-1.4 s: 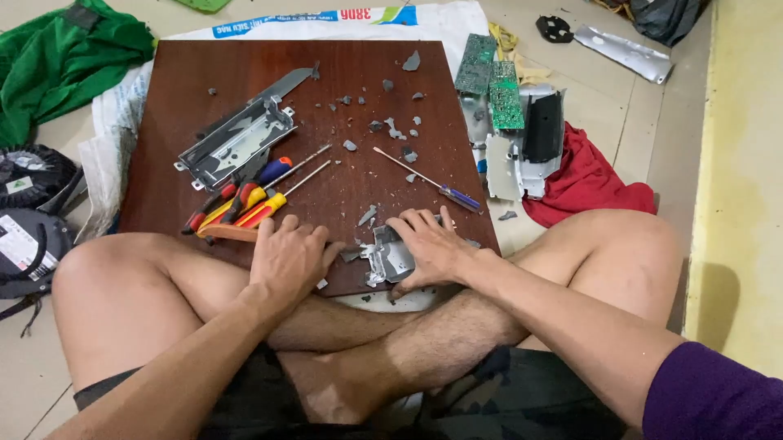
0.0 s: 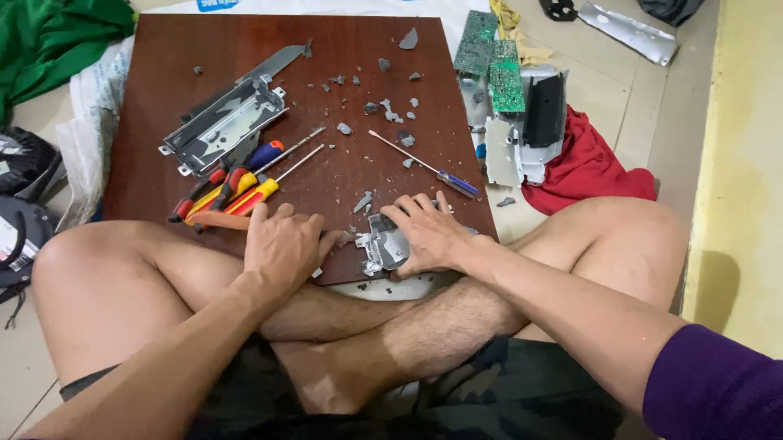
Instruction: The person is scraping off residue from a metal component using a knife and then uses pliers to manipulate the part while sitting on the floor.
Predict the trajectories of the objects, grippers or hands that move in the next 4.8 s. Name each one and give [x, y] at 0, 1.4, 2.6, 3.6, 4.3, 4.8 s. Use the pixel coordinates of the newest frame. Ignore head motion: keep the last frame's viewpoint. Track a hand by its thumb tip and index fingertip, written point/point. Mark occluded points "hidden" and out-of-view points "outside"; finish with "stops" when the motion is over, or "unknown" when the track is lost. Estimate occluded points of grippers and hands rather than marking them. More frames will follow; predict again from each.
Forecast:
knife with orange-brown wooden handle: [230, 221] [251, 225] [266, 196] [263, 200] [247, 249] [257, 254]
small metal casing piece with gray residue: [390, 243] [397, 230] [401, 229] [396, 229] [388, 224] [384, 222]
left hand: [336, 232]/[311, 234] [325, 234]/[332, 231] [357, 222]/[347, 219] [354, 223]/[343, 223] [339, 224]/[326, 231] [343, 212]/[336, 233]
right hand: [396, 277]/[386, 212] [406, 260]/[396, 198] [395, 283]/[393, 195] [395, 259]/[393, 197] [389, 250]/[399, 195] [369, 249]/[398, 203]

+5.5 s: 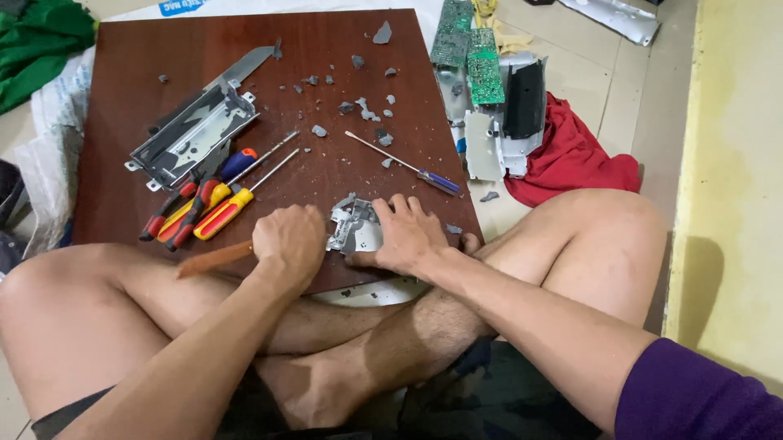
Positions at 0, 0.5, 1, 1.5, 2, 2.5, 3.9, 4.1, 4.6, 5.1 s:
knife with orange-brown wooden handle: [229, 254] [227, 262] [230, 265] [229, 264] [230, 267] [230, 261] [215, 251] [215, 243] [215, 231] [213, 229]
left hand: [304, 219]/[305, 236] [308, 217]/[306, 233] [317, 216]/[313, 240] [307, 217]/[306, 231] [307, 225]/[310, 231] [310, 214]/[308, 230] [297, 229]/[303, 228] [301, 253]/[307, 249] [323, 240]/[312, 237] [322, 245]/[313, 247]
right hand: [346, 258]/[376, 212] [345, 251]/[378, 212] [361, 252]/[377, 216] [346, 253]/[379, 214] [346, 252]/[378, 215] [346, 253]/[379, 215] [370, 266]/[367, 204] [369, 275]/[369, 198] [360, 254]/[369, 229] [367, 259]/[367, 232]

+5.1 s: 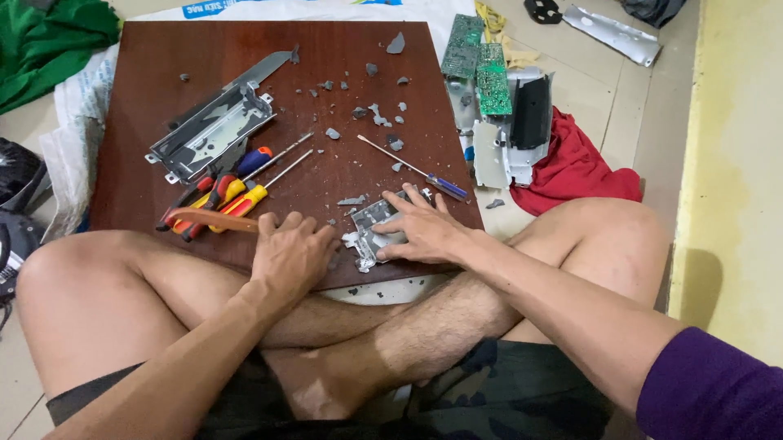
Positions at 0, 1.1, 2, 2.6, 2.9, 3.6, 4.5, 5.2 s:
knife with orange-brown wooden handle: [229, 222] [229, 233] [225, 249] [225, 248] [224, 246] [214, 255] [214, 256] [208, 253]
small metal casing piece with gray residue: [378, 227] [372, 226] [370, 222] [363, 226] stops
left hand: [333, 242]/[324, 244] [332, 249]/[325, 251] [319, 238]/[314, 246] [313, 236]/[317, 242] [317, 236]/[316, 242] [314, 224]/[304, 233] [315, 227]/[304, 235] [313, 221]/[301, 230]
right hand: [377, 257]/[376, 231] [373, 260]/[372, 223] [367, 250]/[379, 221] [350, 263]/[374, 225] [348, 265]/[374, 225] stops

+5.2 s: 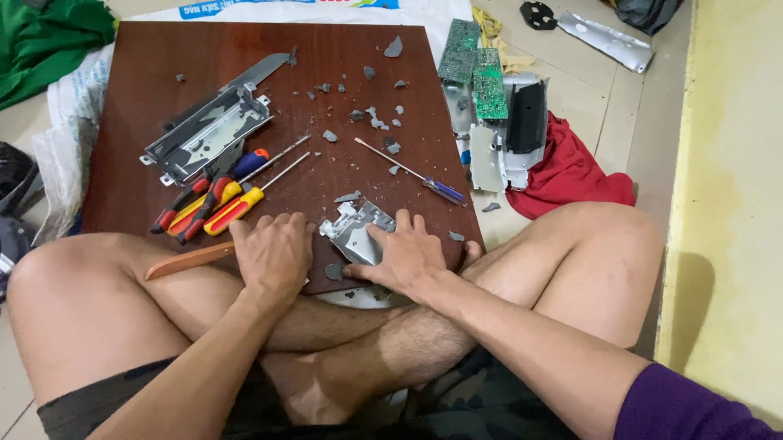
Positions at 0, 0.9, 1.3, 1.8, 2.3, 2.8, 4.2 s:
knife with orange-brown wooden handle: [204, 255] [205, 256] [205, 256] [204, 255] [206, 253] [214, 254] [202, 231]
right hand: [341, 269]/[372, 230] [344, 268]/[372, 230] [347, 268]/[371, 230] [347, 270]/[371, 231] [353, 269]/[369, 231] [341, 273]/[370, 230] [388, 273]/[367, 240]

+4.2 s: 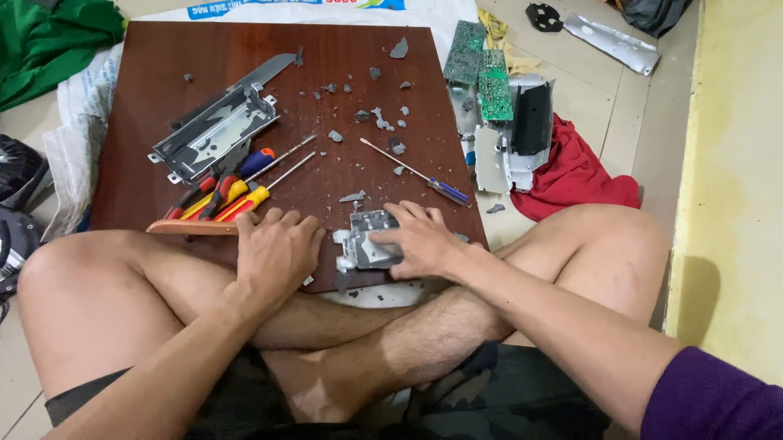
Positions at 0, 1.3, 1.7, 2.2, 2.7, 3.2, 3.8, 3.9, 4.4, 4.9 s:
knife with orange-brown wooden handle: [208, 229] [228, 239] [233, 238] [230, 241] [229, 245] [233, 239] [246, 208] [248, 198] [236, 194] [239, 181]
left hand: [317, 226]/[307, 237] [326, 250]/[321, 255] [327, 257]/[322, 259] [328, 247]/[321, 252] [325, 246]/[320, 249] [328, 252]/[324, 258] [331, 255]/[327, 254] [332, 247]/[325, 246] [319, 244]/[314, 242] [326, 238]/[314, 237]
right hand: [392, 273]/[371, 240] [373, 286]/[369, 245] [371, 284]/[370, 242] stops

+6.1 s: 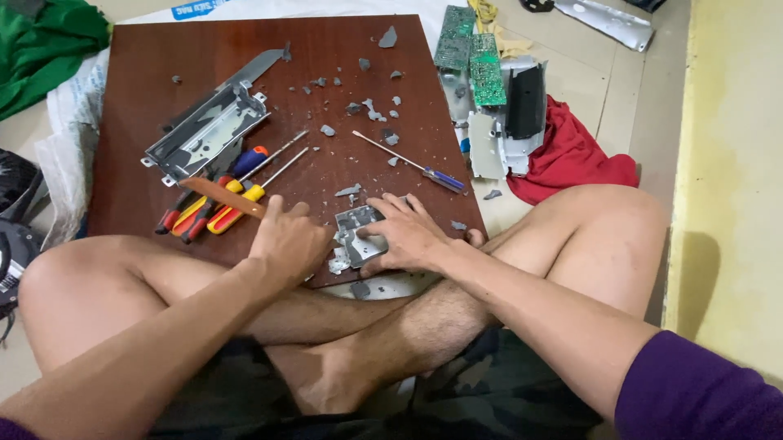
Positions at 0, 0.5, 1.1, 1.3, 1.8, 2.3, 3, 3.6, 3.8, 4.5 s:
knife with orange-brown wooden handle: [235, 200] [235, 207] [246, 194] [239, 198] [216, 215] [210, 238] [204, 238] [226, 263] [226, 266] [240, 281]
right hand: [358, 278]/[357, 239] [357, 279]/[361, 237] [356, 276]/[358, 236] [357, 275]/[358, 238] [357, 280]/[358, 239] [350, 276]/[357, 233] [351, 256]/[363, 224] [335, 252]/[375, 228] [334, 251]/[376, 229] [342, 252]/[374, 228]

